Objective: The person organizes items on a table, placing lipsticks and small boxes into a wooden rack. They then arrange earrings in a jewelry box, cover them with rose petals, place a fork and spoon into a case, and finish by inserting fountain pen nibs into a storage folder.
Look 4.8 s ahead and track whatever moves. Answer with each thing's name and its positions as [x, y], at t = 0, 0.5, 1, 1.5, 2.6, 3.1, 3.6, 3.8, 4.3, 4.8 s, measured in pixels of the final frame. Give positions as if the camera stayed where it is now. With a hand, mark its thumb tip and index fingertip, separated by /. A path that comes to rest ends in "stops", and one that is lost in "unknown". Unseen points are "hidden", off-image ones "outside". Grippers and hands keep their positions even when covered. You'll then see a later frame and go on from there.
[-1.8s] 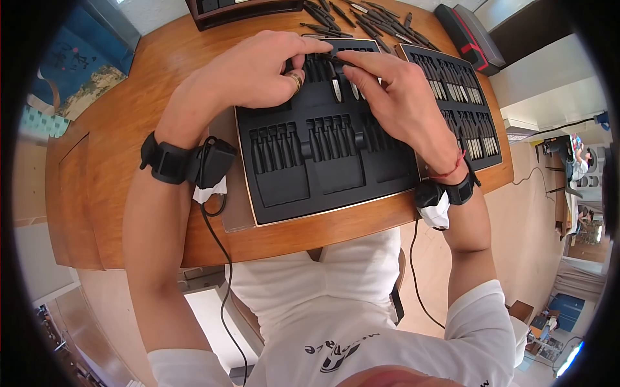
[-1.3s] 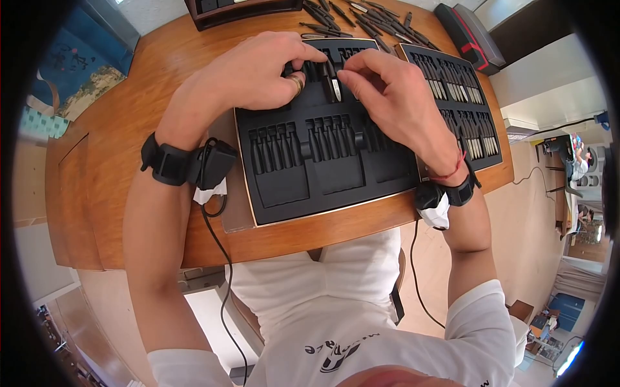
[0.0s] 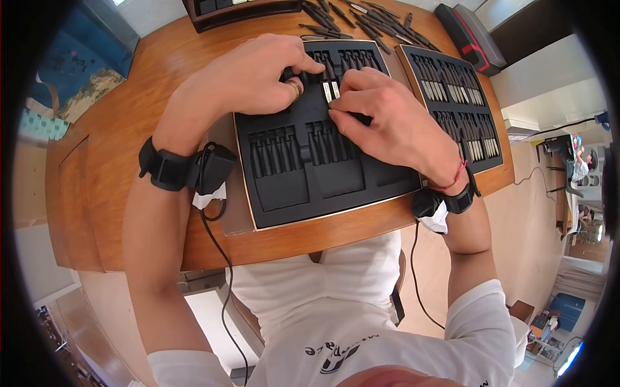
dark-handled silver nib tool: hidden hidden [380, 36] [333, 64] [317, 81] stops
left hand: [289, 80]/[316, 70] [293, 82]/[319, 69] [291, 79]/[317, 69] [281, 73]/[314, 40] [290, 76]/[312, 64] [290, 75]/[313, 62] [291, 79]/[315, 63] [296, 86]/[315, 63] [304, 84]/[310, 60] [318, 92]/[312, 60]
right hand: [340, 117]/[341, 114] [355, 71]/[356, 70] [384, 42]/[389, 43] [341, 65]/[357, 77] [336, 60]/[340, 65] [327, 99]/[336, 101] [332, 108]/[343, 108] [328, 103]/[336, 104] [388, 13]/[387, 24] [400, 37]/[408, 38]

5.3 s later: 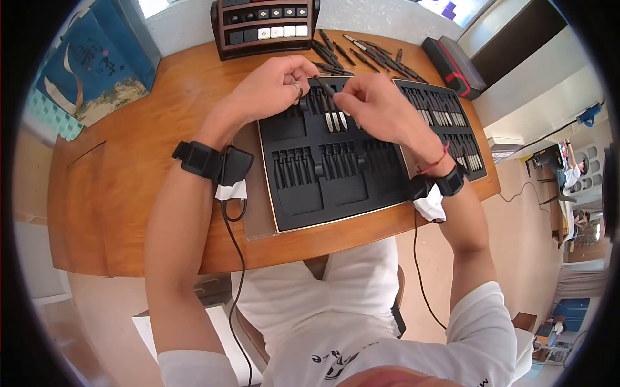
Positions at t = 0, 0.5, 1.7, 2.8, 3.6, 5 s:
dark-handled silver nib tool: [328, 91] [326, 110] stops
dark-handled silver nib tool: hidden hidden hidden hidden [406, 60] [344, 97]
dark-handled silver nib tool: hidden hidden hidden hidden [412, 54] [349, 96]
left hand: [297, 91]/[318, 81] [297, 97]/[318, 92] [302, 99]/[319, 96] [325, 110]/[312, 96] [320, 107]/[312, 96] [317, 81]/[317, 78]
right hand: [340, 96]/[349, 105] [331, 106]/[342, 116] [342, 144]/[333, 137] [403, 67]/[404, 66] [408, 63]/[417, 70] [344, 109]/[351, 113]

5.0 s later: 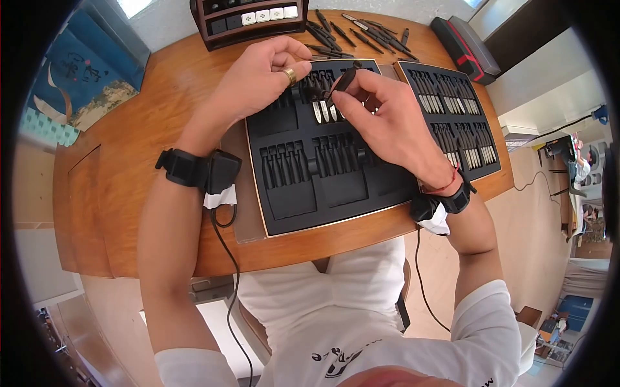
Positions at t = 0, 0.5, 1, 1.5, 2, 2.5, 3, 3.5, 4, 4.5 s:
dark-handled silver nib tool: [337, 85] [323, 80] [313, 99] [307, 102] stops
dark-handled silver nib tool: [344, 83] [350, 72] [331, 93] [342, 85] [340, 83] [314, 87] [289, 104] stops
large bunch of dark nib tools: [360, 35] [360, 35] [360, 35] [360, 35] [360, 35] [360, 35] [360, 35] [360, 35] [360, 35] [343, 34]
left hand: [309, 66]/[309, 63] [303, 63]/[301, 65] [306, 77]/[305, 76] [310, 94]/[314, 73] [313, 93]/[319, 66] [321, 70]/[308, 79] [292, 90]/[277, 103] [294, 92]/[278, 97] [292, 100]/[280, 103] [289, 100]/[274, 105]
right hand: [338, 98]/[348, 103] [341, 85]/[351, 93] [326, 109]/[340, 113] [333, 100]/[348, 106] [330, 99]/[342, 106] [335, 90]/[338, 104] [335, 96]/[339, 108] [333, 96]/[337, 107] [339, 86]/[343, 91] [340, 47]/[352, 15]

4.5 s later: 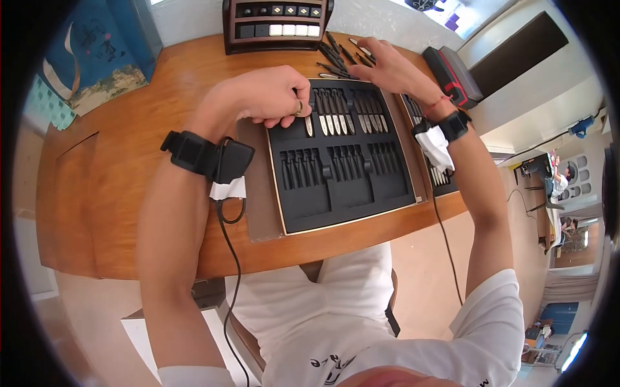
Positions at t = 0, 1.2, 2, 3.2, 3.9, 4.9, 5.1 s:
large bunch of dark nib tools: [353, 57] [360, 53] [359, 48] [355, 121] stops
right hand: [350, 69]/[361, 41] [354, 48]/[367, 38] [348, 53]/[360, 40] [348, 109]/[350, 88] [386, 82]/[388, 78] [368, 50]/[376, 38] [371, 64]/[377, 59]

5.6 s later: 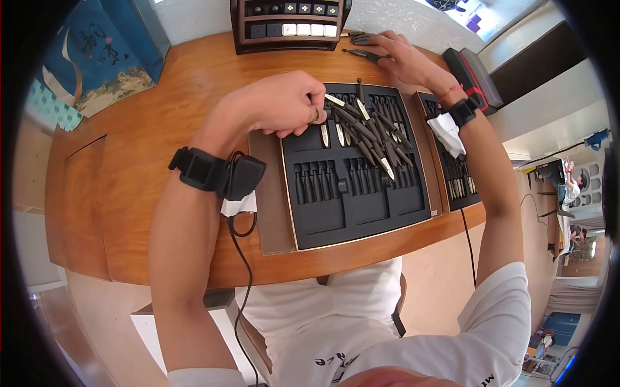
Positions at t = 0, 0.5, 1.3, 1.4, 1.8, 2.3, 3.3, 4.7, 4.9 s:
small bunch of dark nib tools: [365, 40] [360, 44] [380, 41] [375, 35] [353, 73] [361, 114] [361, 114] [361, 114] hidden
dark-handled silver nib tool: hidden hidden [364, 52] [364, 52] [364, 52] [364, 52] [364, 52] [365, 79] [353, 101]
dark-handled silver nib tool: hidden hidden [398, 81] [398, 81] hidden hidden [405, 86] [395, 100] [385, 121]
right hand: [381, 59]/[371, 40] [376, 54]/[351, 33] [387, 52]/[385, 42] [386, 45]/[384, 35] [368, 82]/[367, 73] [368, 81]/[370, 82] [407, 90]/[410, 81] [367, 99]/[376, 110] [362, 122]/[368, 139]

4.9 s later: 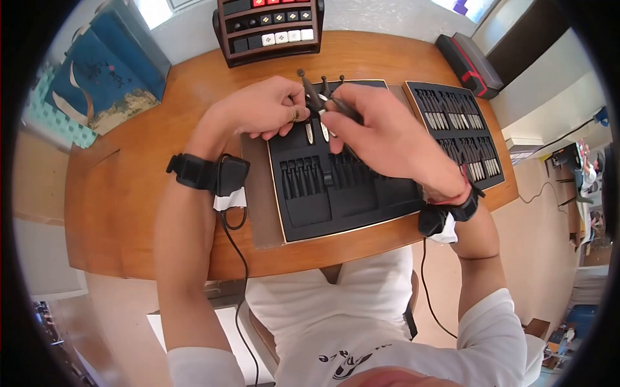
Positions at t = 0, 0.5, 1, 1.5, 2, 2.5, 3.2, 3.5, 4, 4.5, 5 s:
dark-handled silver nib tool: [313, 96] [317, 74] [303, 121] [301, 126] [301, 127] [301, 125] [302, 122] [300, 122] [308, 123] stops
dark-handled silver nib tool: [347, 110] [360, 95] [363, 96] [361, 98] [357, 94] [361, 89] [356, 90] [347, 92] [327, 101] [307, 98] [291, 122]
left hand: [303, 114]/[292, 119] [324, 82]/[314, 95] [308, 110]/[294, 127] [301, 126]/[291, 112] [303, 135]/[294, 123] [312, 134]/[305, 119] [309, 139]/[297, 111] [309, 138]/[295, 115] [302, 89]/[307, 96] [304, 91]/[297, 105] [291, 117]/[278, 129]
right hand: [330, 115]/[342, 131] [333, 101]/[336, 102] [339, 97]/[343, 98] [337, 99]/[341, 103] [334, 94]/[342, 106] [343, 88]/[352, 112] [342, 87]/[350, 113] [338, 88]/[336, 114] [332, 112]/[316, 112] [323, 126]/[321, 137] [332, 106]/[329, 114]

